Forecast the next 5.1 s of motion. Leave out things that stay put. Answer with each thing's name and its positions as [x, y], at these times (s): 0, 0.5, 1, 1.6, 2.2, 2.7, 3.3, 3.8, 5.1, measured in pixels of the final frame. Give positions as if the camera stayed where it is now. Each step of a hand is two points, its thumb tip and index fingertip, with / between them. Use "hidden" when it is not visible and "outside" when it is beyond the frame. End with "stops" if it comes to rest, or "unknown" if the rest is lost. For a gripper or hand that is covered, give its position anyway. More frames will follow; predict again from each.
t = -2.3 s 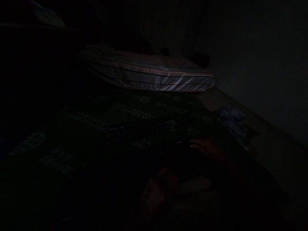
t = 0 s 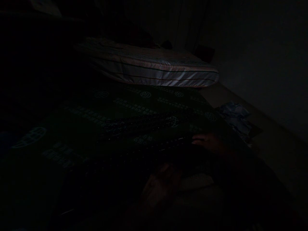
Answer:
left hand: [177, 178]/[182, 175] [177, 178]/[182, 176] [177, 178]/[182, 175] [178, 179]/[183, 172] [176, 179]/[183, 172] [178, 178]/[183, 173] [177, 176]/[181, 173] [177, 176]/[182, 171] [181, 175]/[183, 168]
right hand: [194, 142]/[191, 142] [194, 142]/[190, 142] [194, 144]/[192, 139] [190, 149]/[192, 138] [189, 148]/[192, 139] stops

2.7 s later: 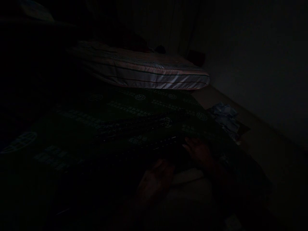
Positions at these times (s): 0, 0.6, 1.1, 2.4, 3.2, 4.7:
left hand: [171, 174]/[176, 169] [170, 172]/[174, 170] [171, 173]/[175, 167] [174, 171]/[176, 164] [172, 176]/[175, 171] [89, 210]/[97, 193]

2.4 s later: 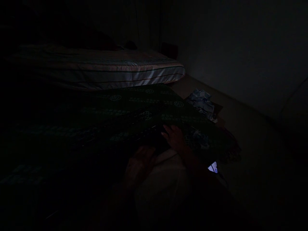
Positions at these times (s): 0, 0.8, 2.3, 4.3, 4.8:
left hand: [154, 155]/[156, 150] [154, 160]/[157, 155] [73, 205]/[79, 191] [31, 225]/[34, 213] unknown
right hand: [162, 133]/[163, 126] [164, 135]/[165, 128] [166, 138]/[169, 131] [167, 144]/[166, 138] unknown

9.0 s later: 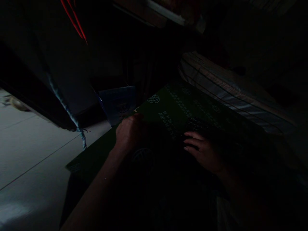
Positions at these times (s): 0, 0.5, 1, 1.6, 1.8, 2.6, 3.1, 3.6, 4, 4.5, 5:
left hand: [143, 125]/[143, 124] [145, 125]/[144, 124] [147, 126]/[145, 124] [149, 127]/[146, 125] [150, 127]/[147, 126] [158, 135]/[159, 133] [159, 136]/[161, 134] [160, 136]/[161, 134] [163, 135]/[164, 133] [172, 145]/[170, 139] [172, 150]/[171, 143]
right hand: [186, 146]/[182, 145] [182, 149]/[178, 147] [182, 148]/[178, 147] [181, 149]/[177, 148] [181, 148]/[177, 147] [177, 153]/[177, 144] [181, 153]/[180, 145] [182, 154]/[181, 148] [179, 155]/[179, 146] [190, 150]/[190, 140] [201, 148]/[199, 139]

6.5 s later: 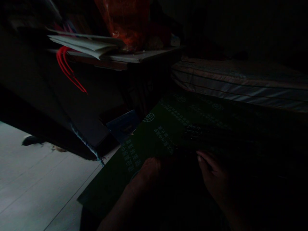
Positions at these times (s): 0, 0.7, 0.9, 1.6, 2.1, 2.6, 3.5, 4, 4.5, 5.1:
black keycap: hidden hidden hidden hidden [192, 123] [192, 121] [183, 150] [183, 153] stops
left hand: [170, 165]/[169, 157] [168, 164]/[167, 157] [169, 164]/[167, 157] [165, 159]/[163, 152] [165, 162]/[163, 155] [167, 163]/[164, 156] [156, 159]/[159, 157] [160, 160]/[161, 159] stops
right hand: [200, 160]/[196, 154] [199, 158]/[194, 154] [199, 158]/[194, 153] [198, 124]/[196, 125] [194, 125]/[193, 124] [192, 123]/[191, 124] [186, 163]/[182, 162] [187, 165]/[182, 163] stops

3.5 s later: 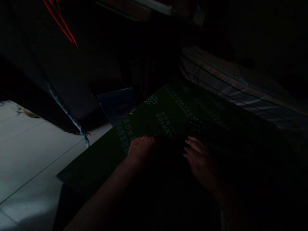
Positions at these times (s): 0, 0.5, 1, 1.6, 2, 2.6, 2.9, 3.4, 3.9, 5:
left hand: [155, 145]/[156, 144] [158, 146]/[158, 145] [157, 147]/[158, 145] [158, 146]/[158, 145] [158, 146]/[158, 144] [158, 146]/[159, 145] [159, 145]/[159, 144] [159, 144]/[157, 140] [166, 149]/[164, 141] [172, 156]/[175, 147]
right hand: [186, 153]/[182, 152] [187, 156]/[181, 153] [187, 155]/[182, 152] [186, 157]/[182, 151] [186, 162]/[182, 150] [186, 163]/[182, 151] [186, 163]/[183, 155] [191, 161]/[188, 151] [210, 153]/[208, 145] [210, 135]/[205, 133]

